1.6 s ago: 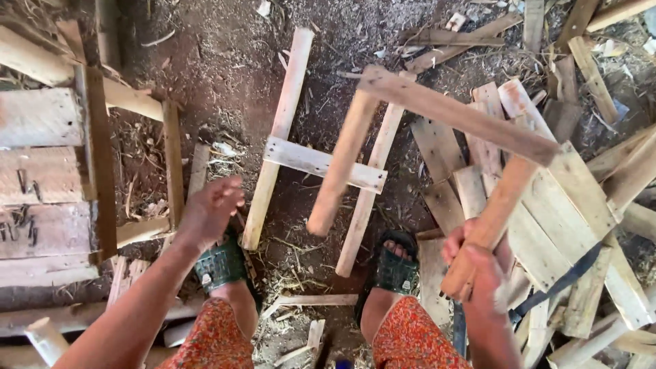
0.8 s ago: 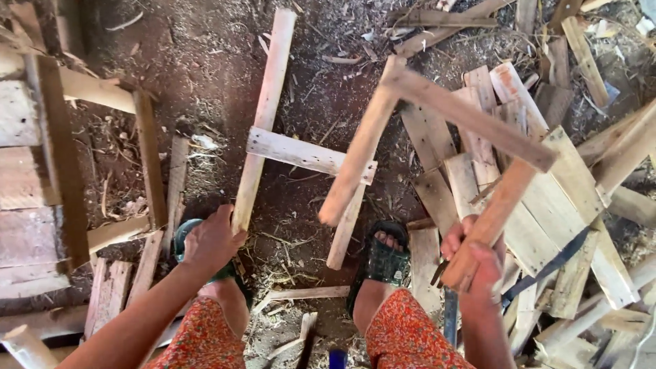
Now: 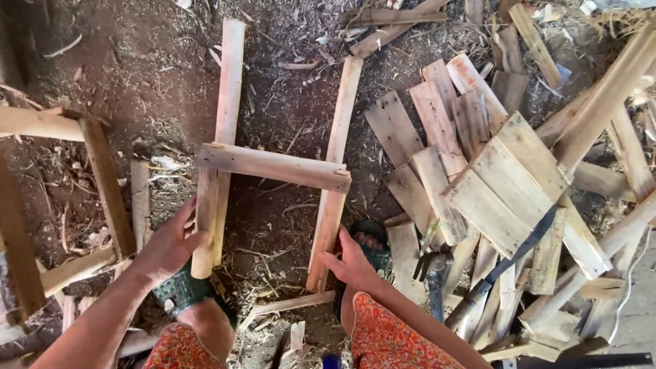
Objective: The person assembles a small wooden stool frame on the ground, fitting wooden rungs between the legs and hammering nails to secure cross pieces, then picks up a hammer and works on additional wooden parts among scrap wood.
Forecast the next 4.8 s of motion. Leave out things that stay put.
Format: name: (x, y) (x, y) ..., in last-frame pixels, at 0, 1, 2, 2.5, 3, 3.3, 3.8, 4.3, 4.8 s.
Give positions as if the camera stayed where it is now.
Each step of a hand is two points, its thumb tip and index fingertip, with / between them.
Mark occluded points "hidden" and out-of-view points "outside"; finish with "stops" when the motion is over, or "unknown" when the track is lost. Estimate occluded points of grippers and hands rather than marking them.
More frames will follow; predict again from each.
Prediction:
U-shaped wooden leg frame: (275, 167) (264, 163) (275, 161) (277, 166) (275, 164) (263, 171) (259, 173) (257, 164) (145, 45)
left hand: (207, 238)/(194, 197) (208, 229)/(192, 201) (213, 260)/(194, 215) (211, 262)/(220, 240) (204, 265)/(216, 241) (208, 285)/(201, 243) (261, 199)/(276, 164) (279, 172)/(295, 150) (126, 66)/(149, 67)
right hand: (321, 255)/(331, 221) (329, 282)/(338, 260) (317, 269)/(329, 258) (318, 274)/(326, 259) (319, 277)/(327, 259) (317, 292)/(329, 272) (442, 266)/(439, 257) (409, 259)/(403, 253) (441, 260)/(437, 254)

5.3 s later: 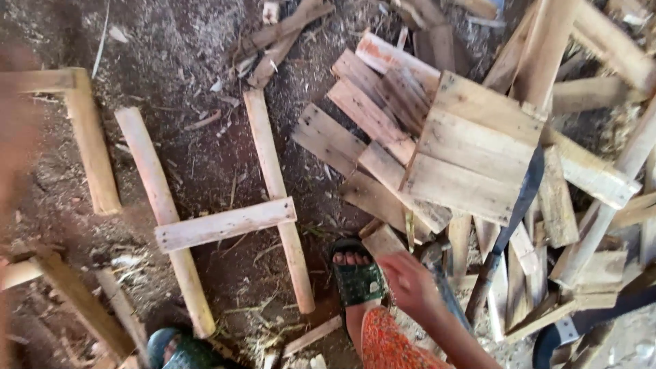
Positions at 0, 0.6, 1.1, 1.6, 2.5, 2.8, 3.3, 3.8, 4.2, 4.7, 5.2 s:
U-shaped wooden leg frame: (26, 82) outside stops
H-shaped wooden leg frame: (227, 224) (225, 219) (223, 223) (221, 224) (214, 215) (218, 218) (215, 224) (225, 219) stops
claw hammer: (447, 292) (447, 292) (447, 292) (447, 292) (447, 292) (428, 268) (326, 245) (305, 225) (292, 235) (306, 230) (339, 269)
left hand: (89, 73)/(122, 51) (273, 222)/(286, 190) (271, 223)/(282, 192) (268, 229)/(280, 195) (266, 223)/(268, 187) (265, 220)/(256, 187) (260, 227)/(247, 195) (259, 228)/(251, 196) (258, 227)/(249, 196) stops
right hand: (388, 271)/(378, 261) (284, 233)/(297, 218) (289, 236)/(300, 221) (285, 237)/(296, 222) (437, 262)/(449, 255) (421, 285)/(435, 264) (332, 267)/(332, 230) (312, 246)/(310, 217) (300, 260)/(300, 235) (311, 259)/(320, 233) (320, 282)/(330, 262)

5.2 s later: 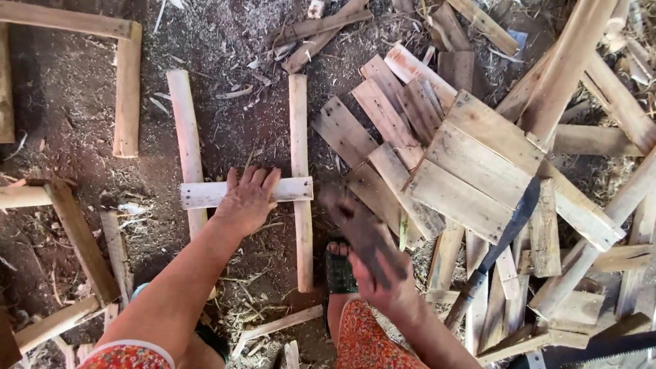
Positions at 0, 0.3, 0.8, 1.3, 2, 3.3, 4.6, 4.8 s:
H-shaped wooden leg frame: (247, 193) (246, 187) (245, 195) (243, 195) (262, 221) (175, 243) (212, 229) (225, 214)
claw hammer: (364, 238) (326, 217) (334, 208) (363, 216) (452, 282) stops
left hand: (274, 201)/(276, 171) (272, 205)/(273, 173) (273, 204)/(272, 171) (279, 205)/(274, 173) (283, 238)/(274, 216) (48, 289)/(50, 255) (118, 208)/(108, 179) (151, 227)/(152, 204)
right hand: (339, 252)/(352, 235) (325, 243)/(332, 221) (329, 234)/(340, 213) (370, 238)/(380, 210) (342, 253)/(341, 212) (289, 208)/(279, 190) (263, 142)/(278, 136) (285, 156)/(294, 139)

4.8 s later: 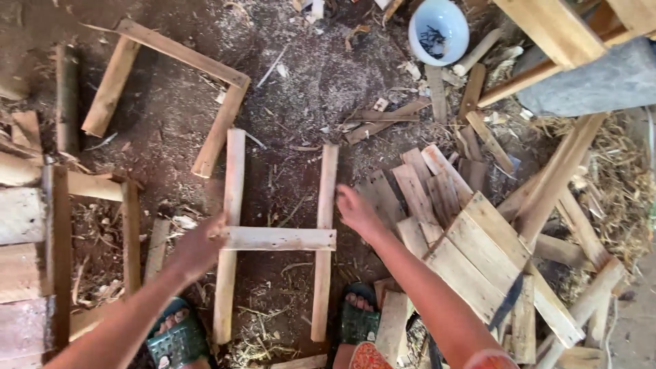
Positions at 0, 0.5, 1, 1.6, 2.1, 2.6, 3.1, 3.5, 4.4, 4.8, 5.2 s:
H-shaped wooden leg frame: (279, 239) (286, 234) (288, 228) (288, 233) (282, 242) (289, 235) (311, 245) (304, 235) (285, 235) stops
left hand: (231, 236)/(227, 217) (235, 267)/(227, 230) (236, 284)/(228, 245) (234, 289)/(233, 251) (264, 266)/(282, 238) (306, 254)/(309, 227) (298, 264)/(317, 240) (318, 245)/(321, 230) (302, 242)/(310, 223) (310, 246)/(317, 217) (301, 245)/(303, 227)
right hand: (336, 203)/(341, 191) (336, 239)/(339, 231) (335, 242)/(343, 225) (342, 276)/(338, 263) (330, 273)/(339, 254) (326, 275)/(329, 257) (337, 290)/(334, 254) (349, 262)/(350, 247) (326, 282)/(323, 277) (327, 288)/(322, 276) (326, 287)/(322, 277)

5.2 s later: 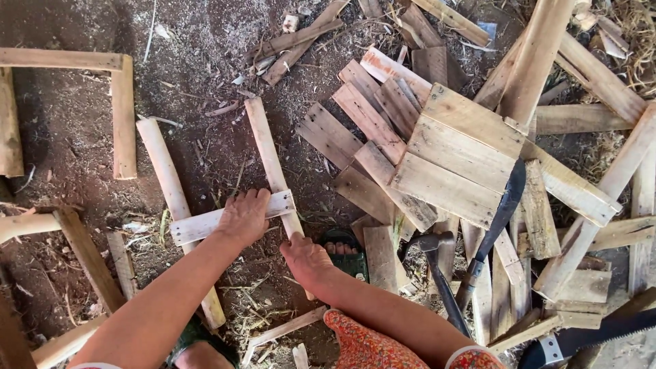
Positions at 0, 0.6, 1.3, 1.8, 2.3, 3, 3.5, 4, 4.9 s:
left hand: (265, 220)/(261, 202) (261, 224)/(262, 201) (254, 230)/(256, 207) (254, 231)/(257, 207) (261, 224)/(266, 205) (261, 226)/(265, 209) stops
right hand: (299, 256)/(292, 247) (298, 235)/(301, 222) (276, 245)/(277, 217) (279, 235)/(283, 210) (291, 227)/(296, 203) (300, 233)/(310, 204) (303, 233)/(308, 206) (294, 236)/(300, 209) (293, 238)/(303, 211)

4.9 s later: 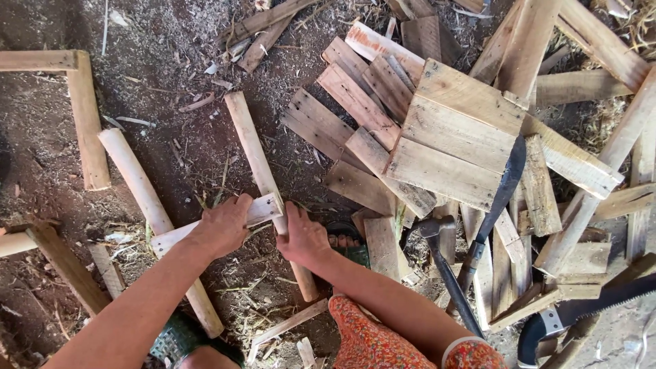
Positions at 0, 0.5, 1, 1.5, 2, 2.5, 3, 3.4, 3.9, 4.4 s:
U-shaped wooden leg frame: (35, 60) (35, 60) (35, 60) (35, 60) (35, 60) outside (134, 170) (235, 264) (233, 234) (231, 229)
left hand: (244, 229)/(244, 210) (244, 231)/(245, 212) (246, 232)/(244, 214) (126, 240)/(127, 215) (126, 266)/(127, 254) (50, 196)/(32, 168) outside (166, 333)/(139, 302) (150, 289)/(128, 256) (145, 286)/(121, 256)
right hand: (280, 235)/(289, 205) (289, 234)/(296, 204) (287, 237)/(294, 205) (301, 226)/(301, 200) (330, 237)/(323, 223) (324, 232)/(312, 220) (135, 365)/(109, 326) (275, 296)/(264, 270) (260, 253)/(280, 225) (297, 265)/(297, 238)

